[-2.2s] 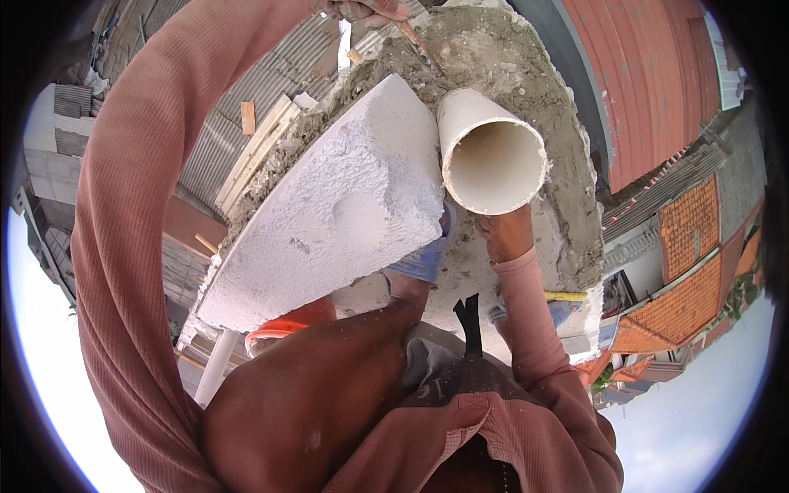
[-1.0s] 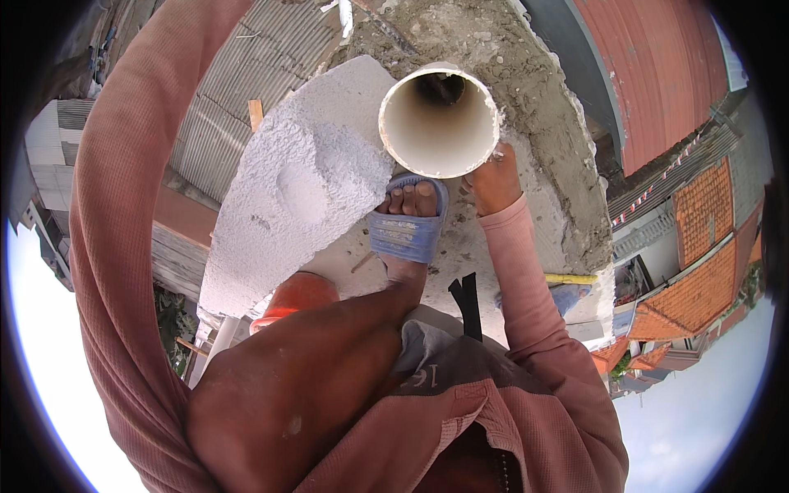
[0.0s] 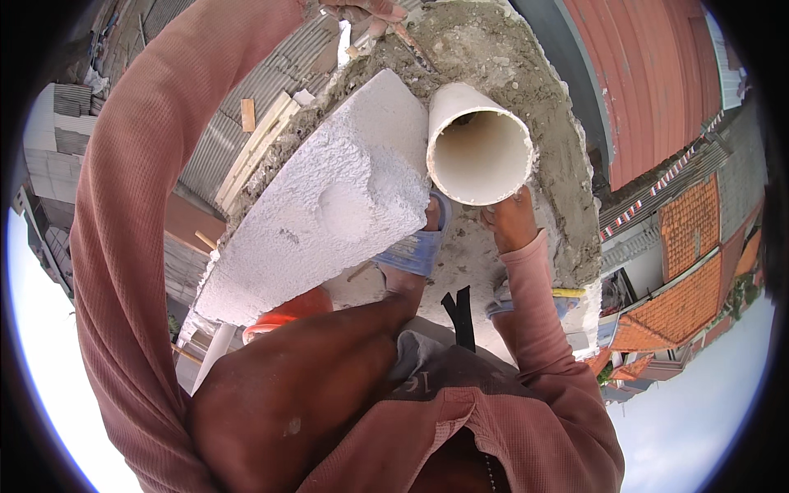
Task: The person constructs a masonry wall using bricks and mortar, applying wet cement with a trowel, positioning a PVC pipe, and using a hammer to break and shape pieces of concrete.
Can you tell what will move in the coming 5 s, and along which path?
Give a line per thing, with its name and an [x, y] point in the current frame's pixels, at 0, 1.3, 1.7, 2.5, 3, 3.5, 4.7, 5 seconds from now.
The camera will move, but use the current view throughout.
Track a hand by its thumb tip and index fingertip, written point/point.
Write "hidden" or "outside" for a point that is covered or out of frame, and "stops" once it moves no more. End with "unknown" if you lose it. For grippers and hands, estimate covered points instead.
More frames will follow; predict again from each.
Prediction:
rusty hacksaw blade: [419, 55] [421, 61] [411, 45] [463, 130] [461, 124] [469, 136] [471, 127] [458, 129]
left hand: [389, 23]/[363, 34] [420, 16]/[403, 17] [416, 11]/[399, 8] outside [493, 129]/[522, 138] [515, 159]/[538, 92] [318, 168]/[399, 97] outside
right hand: [489, 166]/[473, 183] [473, 157]/[482, 168] [472, 149]/[476, 169] [460, 150]/[474, 147] [463, 145]/[475, 151] [463, 146]/[467, 150] [471, 153]/[479, 162] [481, 163]/[483, 167]

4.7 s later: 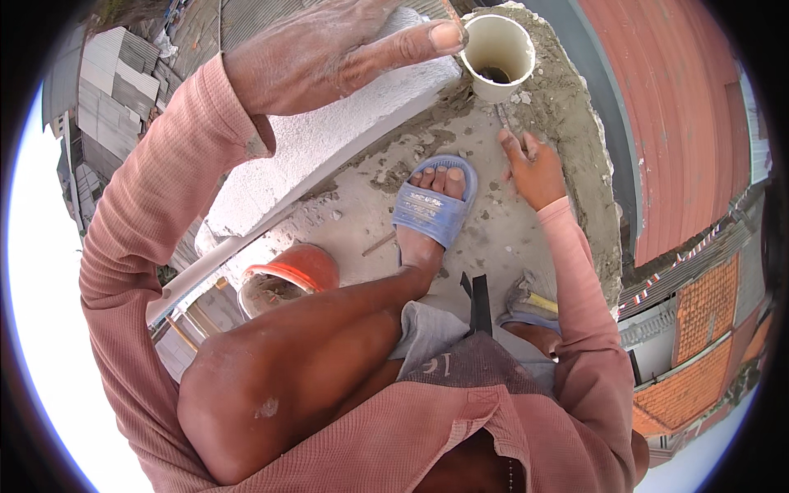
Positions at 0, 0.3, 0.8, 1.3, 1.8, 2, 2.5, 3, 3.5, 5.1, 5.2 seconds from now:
rusty hacksaw blade: [503, 117] [492, 119] [463, 52] [463, 49] [465, 52] [474, 60] [457, 44] [471, 55] [461, 39] [466, 51] [466, 49]
left hand: [378, 46]/[441, 5] outside [457, 6]/[424, 18] [461, 12]/[437, 23] [458, 11]/[437, 24] [471, 27]/[446, 39] [452, 12]/[426, 23] [465, 31]/[437, 36] [452, 7]/[428, 17] [457, 16]/[447, 33] [456, 15]/[446, 33]
right hand: [501, 137]/[508, 153] [509, 150]/[511, 161] [507, 132]/[504, 147] [512, 163]/[507, 163] [513, 156]/[508, 156] [514, 178]/[503, 183] [511, 141]/[502, 154] [511, 167]/[495, 174] [504, 144]/[493, 160] [515, 155]/[507, 159] [515, 152]/[507, 158]

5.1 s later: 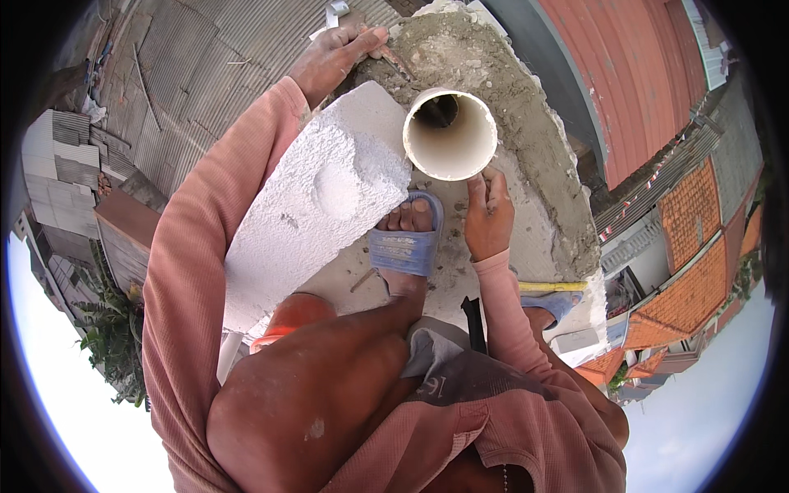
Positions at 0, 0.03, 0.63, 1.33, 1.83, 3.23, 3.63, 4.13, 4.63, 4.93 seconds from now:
rusty hacksaw blade: [402, 70] [402, 68] [459, 165] [395, 66] [402, 68] [468, 198] [453, 166] [455, 276] [481, 271] [481, 271]
yellow-handled claw hammer: [539, 286] [539, 286] [539, 286] [539, 286] [539, 286] [539, 286] [539, 286] [539, 286] [558, 329] [545, 321]
left hand: [385, 34]/[376, 52] [383, 32]/[376, 52] [394, 42]/[384, 61] [370, 25]/[373, 48] [385, 37]/[378, 59] [506, 95]/[560, 56] [464, 143]/[482, 97] [491, 126]/[480, 73] [484, 84]/[450, 56] [511, 62]/[446, 58]
right hand: [475, 171]/[468, 173] [475, 169]/[467, 172] [470, 174]/[464, 192] [466, 163]/[464, 174] [468, 175]/[460, 195] [490, 229]/[481, 251] [472, 190]/[451, 213] [495, 298]/[496, 300] [523, 287]/[523, 273] [529, 282]/[529, 272]

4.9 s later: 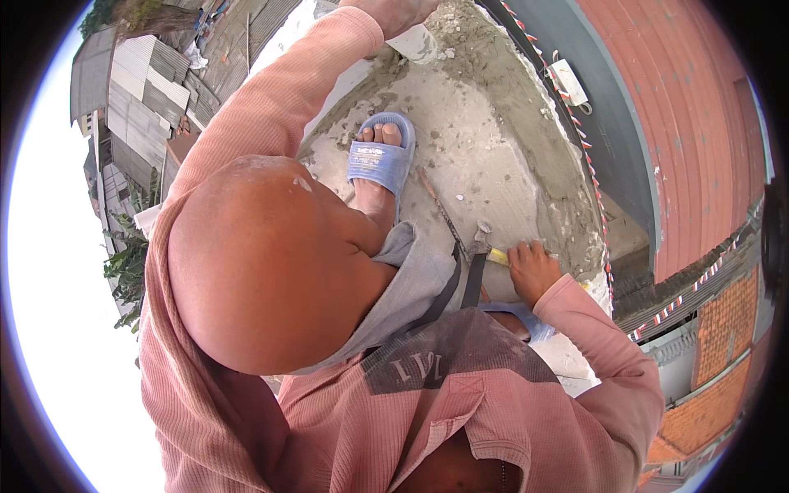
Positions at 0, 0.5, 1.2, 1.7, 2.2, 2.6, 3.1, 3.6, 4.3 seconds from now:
rusty hacksaw blade: [448, 219] [448, 219] [448, 219] [448, 219] [448, 219] [448, 219] [450, 210] [457, 203] [464, 109]
yellow-handled claw hammer: [498, 256] [505, 234] [616, 29] outside [515, 56] [530, 260] [544, 274] stops
left hand: outside outside [397, 11]/outside [397, 6]/outside [399, 18]/outside [395, 10]/outside [441, 94]/[436, 83] [434, 105]/[433, 91] [429, 25]/[451, 43]
right hand: [516, 270]/[517, 257] [506, 251]/[520, 246] outside outside [497, 58]/[518, 85] [528, 260]/[541, 269] [464, 241]/[476, 231] [458, 219]/[465, 204] [482, 150]/[473, 168]

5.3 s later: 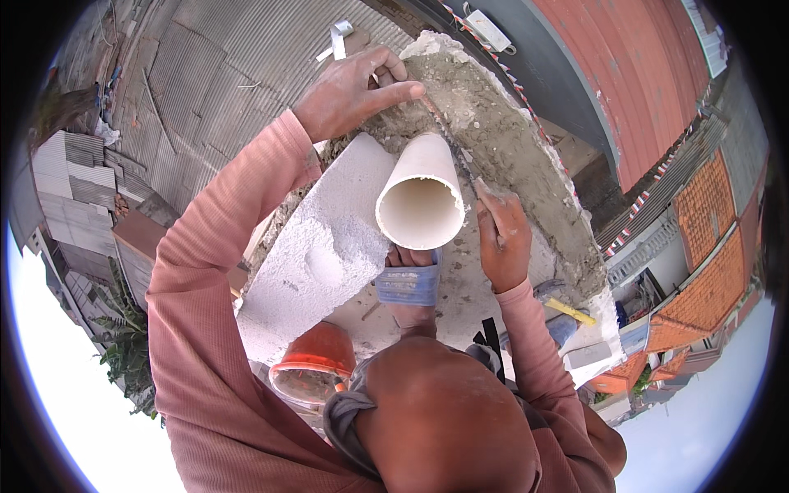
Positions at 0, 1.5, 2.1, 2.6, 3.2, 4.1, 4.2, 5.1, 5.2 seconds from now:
rusty hacksaw blade: [457, 150] [371, 99] [387, 110] [383, 116] [374, 108] [371, 101] [379, 100] [391, 127] [386, 113]
left hand: [422, 94]/[397, 77] [352, 58]/[367, 75] [378, 76]/[383, 83] [364, 78]/[375, 86] [364, 75]/[365, 90] [354, 49]/[360, 61] [355, 40]/[353, 54] [402, 85]/[386, 84] [395, 73]/[382, 76]
right hand: [488, 215]/[481, 185] [463, 195]/[460, 196] [467, 217]/[464, 227] [493, 217]/[486, 225] [492, 206]/[496, 215] [455, 209]/[458, 218] [455, 212]/[453, 218] [465, 234]/[466, 236] [461, 224]/[460, 227]

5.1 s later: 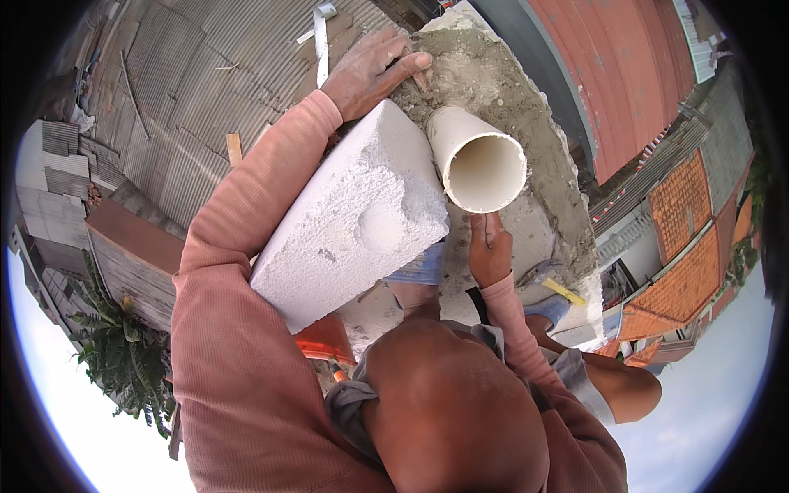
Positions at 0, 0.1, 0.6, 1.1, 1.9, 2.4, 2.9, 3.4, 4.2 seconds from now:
rusty hacksaw blade: [425, 89] [418, 74] [413, 53] [411, 74] [424, 82] [428, 86] [427, 80] [426, 85] [426, 88]
left hand: [423, 52]/[402, 51] [418, 40]/[398, 43] [406, 35]/[381, 54] [402, 26]/[379, 42] [405, 37]/[425, 26] [431, 67]/[426, 60] [419, 38]/[425, 36] [428, 53]/[422, 52] [432, 68]/[414, 26]
right hand: [474, 207]/[472, 209] [470, 196]/[466, 200] [455, 183]/[454, 182] [464, 188]/[457, 190] [457, 181]/[445, 187] [460, 212]/[448, 220] [457, 186]/[441, 201] [455, 205]/[444, 220] [462, 208]/[452, 216]

